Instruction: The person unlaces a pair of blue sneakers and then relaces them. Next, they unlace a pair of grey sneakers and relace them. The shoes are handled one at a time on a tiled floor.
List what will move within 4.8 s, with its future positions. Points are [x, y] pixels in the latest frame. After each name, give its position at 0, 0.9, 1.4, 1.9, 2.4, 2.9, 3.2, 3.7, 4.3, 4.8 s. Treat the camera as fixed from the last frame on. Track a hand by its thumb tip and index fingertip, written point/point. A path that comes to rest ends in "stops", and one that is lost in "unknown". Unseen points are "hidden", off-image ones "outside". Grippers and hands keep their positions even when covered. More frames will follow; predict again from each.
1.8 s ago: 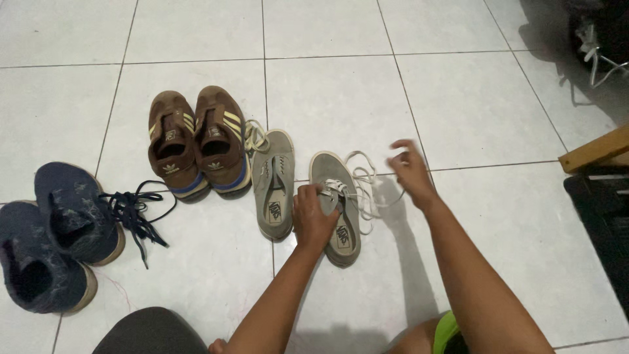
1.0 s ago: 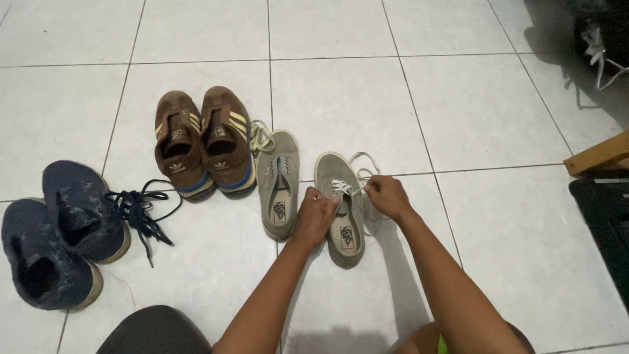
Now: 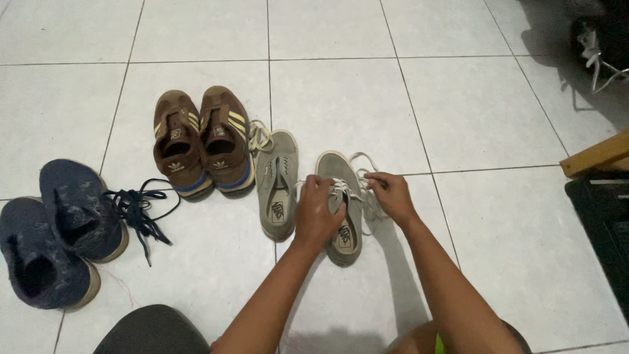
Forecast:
white shoelace: [343, 189] [334, 190] [323, 184] [324, 193] [332, 182] [336, 186] [346, 185] [348, 190] stops
left hand: [340, 205]/[331, 182] [331, 198]/[329, 195] [295, 154]/[299, 152] [310, 177]/[308, 171] [331, 155]/[328, 160] [321, 122]/[325, 139] [352, 188]/[349, 176] [352, 204]/[348, 197] [349, 204]/[344, 206] [350, 202]/[342, 200]
right hand: [369, 181]/[365, 175] [340, 196]/[341, 194] [334, 205]/[331, 187] [335, 189]/[329, 184] [331, 183]/[329, 182] [344, 206]/[348, 183] [353, 200]/[355, 195] stops

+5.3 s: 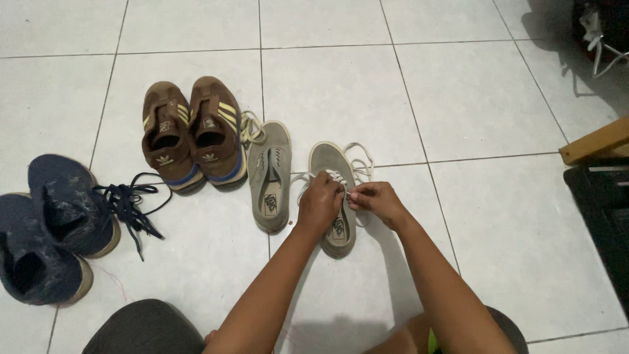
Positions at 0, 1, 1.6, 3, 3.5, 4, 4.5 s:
grey Vans sneaker: [334, 200] [339, 200] [335, 198] [347, 165] [358, 149] [349, 149] [349, 149]
grey Vans sneaker: [270, 177] [270, 177] [270, 177] [270, 177] [270, 177] [271, 175] [276, 201]
white shoelace: [340, 183] [356, 178] [340, 184] [354, 138] stops
white shoelace: [362, 167] [362, 167] [362, 167] [378, 153] [390, 90] [322, 161] [331, 176]
left hand: [343, 196]/[341, 189] [328, 152]/[321, 163] [341, 202]/[341, 194] [330, 178]/[331, 171] [345, 158]/[343, 150] [277, 184]/[266, 149] [281, 211]/[286, 176]
right hand: [353, 194]/[350, 193] [436, 105]/[432, 105] [352, 185]/[349, 182] [378, 172]/[378, 168] [393, 102]/[395, 96] [295, 152]/[294, 150] [313, 190]/[315, 188]

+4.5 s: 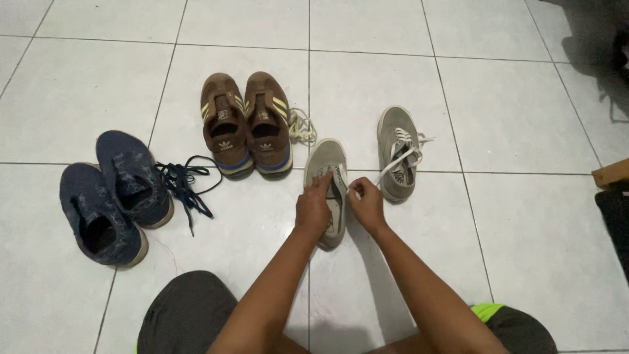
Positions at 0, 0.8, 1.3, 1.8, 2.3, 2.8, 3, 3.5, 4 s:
grey Vans sneaker: [328, 193] [335, 217] [334, 218] [336, 215] stops
white shoelace: [381, 175] [363, 184] [355, 186] [351, 179] [363, 173] [361, 173] [360, 174] [361, 174] [365, 173]
left hand: [320, 205]/[328, 173] [334, 183]/[333, 182] [333, 178]/[335, 178] [346, 198]/[330, 176] [334, 200]/[329, 193] [332, 197]/[330, 189] [332, 197]/[329, 189] [332, 197]/[331, 188] [328, 187]/[328, 185]
right hand: [350, 189]/[352, 187] [354, 187]/[352, 179] [350, 183]/[345, 164] [369, 153]/[365, 152] [339, 191]/[340, 188] stops

